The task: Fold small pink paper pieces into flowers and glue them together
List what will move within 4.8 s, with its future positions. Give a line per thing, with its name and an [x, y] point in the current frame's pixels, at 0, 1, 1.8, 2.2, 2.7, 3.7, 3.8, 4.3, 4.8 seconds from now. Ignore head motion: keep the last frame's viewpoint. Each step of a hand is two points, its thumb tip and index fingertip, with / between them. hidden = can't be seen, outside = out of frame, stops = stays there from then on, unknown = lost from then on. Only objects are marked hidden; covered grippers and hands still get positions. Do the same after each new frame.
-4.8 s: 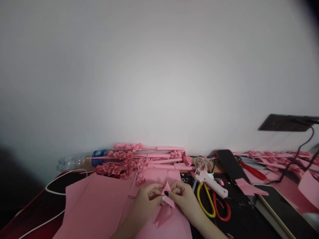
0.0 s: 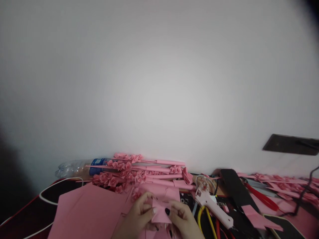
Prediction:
left hand: [160, 207]/[158, 203] [160, 209]/[159, 210] [161, 220]/[159, 214] [159, 215]/[158, 214] [158, 214]/[160, 215] [159, 206]/[159, 208] [159, 206]/[159, 207] [159, 205]/[159, 213] [158, 206]/[159, 213]
right hand: [165, 211]/[160, 208] [164, 211]/[160, 210] [162, 213]/[161, 211] [161, 215]/[162, 214] [162, 213]/[162, 214] [165, 208]/[169, 212] [164, 209]/[169, 213] [165, 207]/[170, 215] [164, 208]/[170, 216]

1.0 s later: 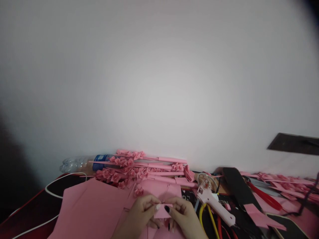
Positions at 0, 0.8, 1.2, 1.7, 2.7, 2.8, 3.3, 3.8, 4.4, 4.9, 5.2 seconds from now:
left hand: [162, 205]/[160, 206] [162, 215]/[160, 210] [161, 211]/[160, 210] [160, 210]/[162, 210] [161, 202]/[161, 204] [161, 202]/[161, 203] [161, 201]/[161, 209] [160, 202]/[160, 209] [160, 202]/[158, 211] [161, 203]/[160, 212] [161, 204]/[159, 213]
right hand: [165, 207]/[162, 206] [163, 209]/[163, 207] [163, 211]/[163, 210] [164, 209]/[164, 210] [166, 204]/[170, 208] [166, 205]/[170, 210] [166, 203]/[172, 211] [166, 205]/[171, 212] [165, 207]/[171, 205] [166, 207]/[160, 206] [165, 208]/[159, 207]

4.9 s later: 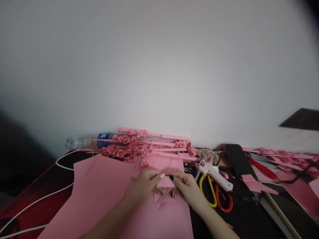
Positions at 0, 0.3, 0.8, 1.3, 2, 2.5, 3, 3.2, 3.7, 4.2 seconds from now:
left hand: [165, 175]/[164, 181] [166, 175]/[164, 181] [166, 176]/[166, 181] [165, 180]/[165, 181] [167, 182]/[164, 187] [164, 179]/[163, 182] [163, 181]/[164, 184] [164, 179]/[163, 185] [164, 173]/[154, 184] [165, 184]/[160, 169]
right hand: [170, 177]/[164, 177] [169, 178]/[164, 177] [168, 180]/[166, 179] [169, 179]/[168, 180] [167, 182]/[169, 186] [171, 174]/[172, 180] [169, 176]/[173, 185] [169, 179]/[173, 187] [171, 175]/[174, 185] [172, 174]/[177, 183]

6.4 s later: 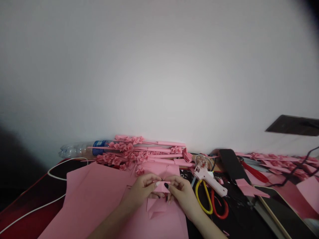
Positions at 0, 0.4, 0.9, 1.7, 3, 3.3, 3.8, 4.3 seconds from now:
small folded pink paper: [161, 187] [161, 188] [161, 188] [161, 189] [161, 194] [162, 196] [163, 194] [160, 188]
left hand: [162, 181]/[160, 182] [163, 183]/[160, 183] [162, 184]/[160, 184] [163, 187]/[159, 185] [161, 196]/[160, 187] [159, 198]/[162, 189] [160, 196]/[161, 187] [162, 187]/[161, 186]
right hand: [165, 184]/[165, 183] [164, 186]/[167, 186] [165, 185]/[167, 187] [165, 186]/[166, 187] [164, 190]/[165, 194] [164, 192]/[168, 198] [164, 186]/[175, 196] [165, 184]/[168, 196]

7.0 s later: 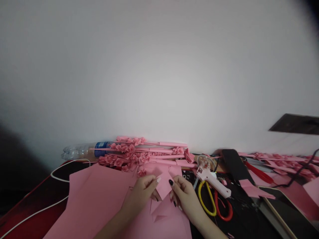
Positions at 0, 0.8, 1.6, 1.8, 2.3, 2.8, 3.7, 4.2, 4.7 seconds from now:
small folded pink paper: [164, 185] [165, 183] [167, 189] [167, 190] [168, 181] [163, 184] [165, 189] [164, 187] [165, 177]
left hand: [161, 178]/[160, 188] [162, 180]/[163, 179] [156, 184]/[160, 187] [159, 181]/[161, 187] [167, 189]/[161, 186] [161, 183]/[160, 184] [159, 183]/[161, 184] [155, 181]/[155, 182] [155, 175]/[156, 174]
right hand: [170, 179]/[172, 189] [171, 181]/[168, 185] [182, 180]/[178, 185] [182, 179]/[178, 182] [171, 183]/[172, 186] [169, 185]/[166, 187] [174, 188]/[168, 185] [180, 183]/[175, 181] [171, 184]/[168, 173]

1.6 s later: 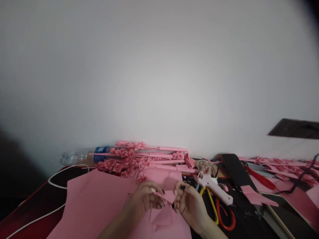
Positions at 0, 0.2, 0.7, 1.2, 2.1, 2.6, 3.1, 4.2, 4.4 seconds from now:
small folded pink paper: [167, 196] [167, 197] [168, 187] [163, 190] [165, 195] [163, 194] [164, 183] stops
left hand: [156, 190]/[160, 193] [159, 187]/[160, 194] [167, 196]/[161, 192] [161, 189]/[159, 190] [159, 190]/[160, 191] [155, 187]/[155, 188] [155, 181]/[155, 179] [160, 182]/[157, 195] [163, 186]/[159, 192]
right hand: [182, 186]/[178, 191] [182, 185]/[178, 188] [170, 189]/[171, 193] [168, 191]/[166, 194] [174, 195]/[168, 192] [179, 189]/[175, 187] [170, 191]/[168, 179] [172, 186]/[171, 199] [173, 186]/[171, 200]

